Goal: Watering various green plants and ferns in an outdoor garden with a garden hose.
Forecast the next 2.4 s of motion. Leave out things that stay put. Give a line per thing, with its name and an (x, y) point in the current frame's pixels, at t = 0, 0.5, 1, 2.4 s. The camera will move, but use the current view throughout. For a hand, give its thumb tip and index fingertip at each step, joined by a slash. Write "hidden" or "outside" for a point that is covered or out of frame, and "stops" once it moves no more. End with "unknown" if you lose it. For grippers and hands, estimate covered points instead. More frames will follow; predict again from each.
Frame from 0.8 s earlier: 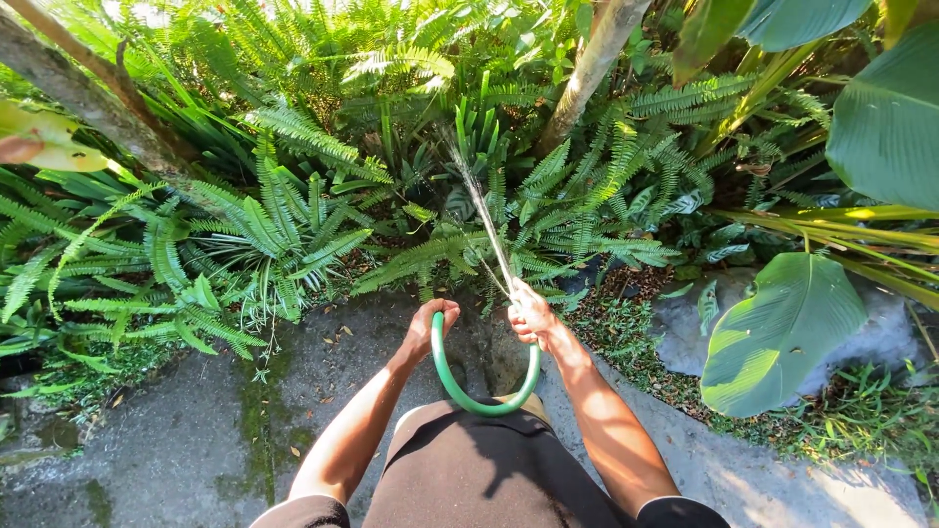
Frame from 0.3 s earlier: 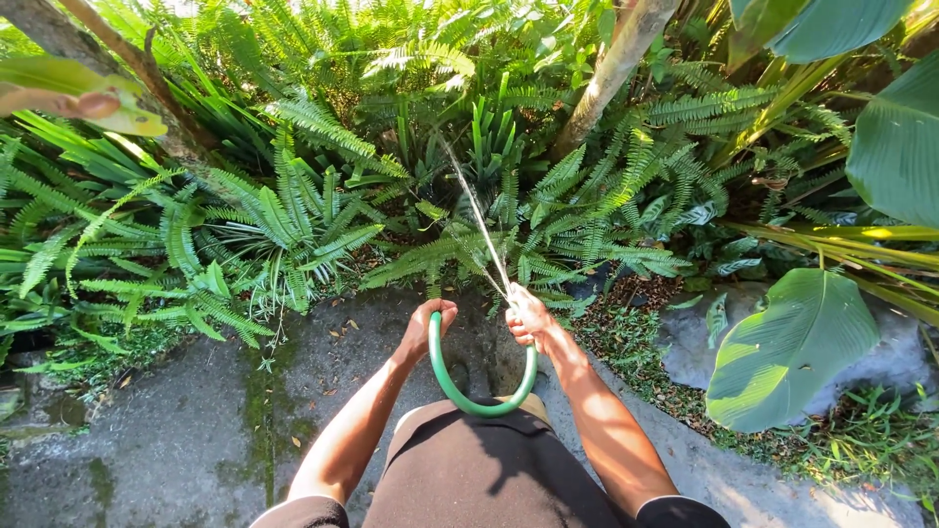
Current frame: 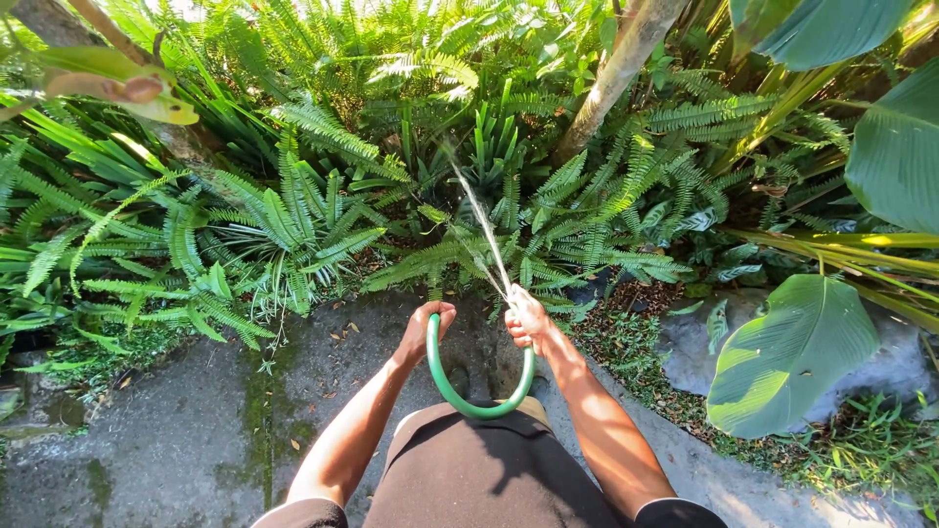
green garden hose: (484, 411) (488, 410) (484, 405) (565, 386)
left hand: (454, 312)/(453, 312) (452, 311)/(451, 311) (438, 311)/(436, 310) (499, 305)/(494, 308)
right hand: (515, 288)/(506, 301) (509, 285)/(499, 294) (482, 277)/(472, 280) (565, 268)/(547, 262)

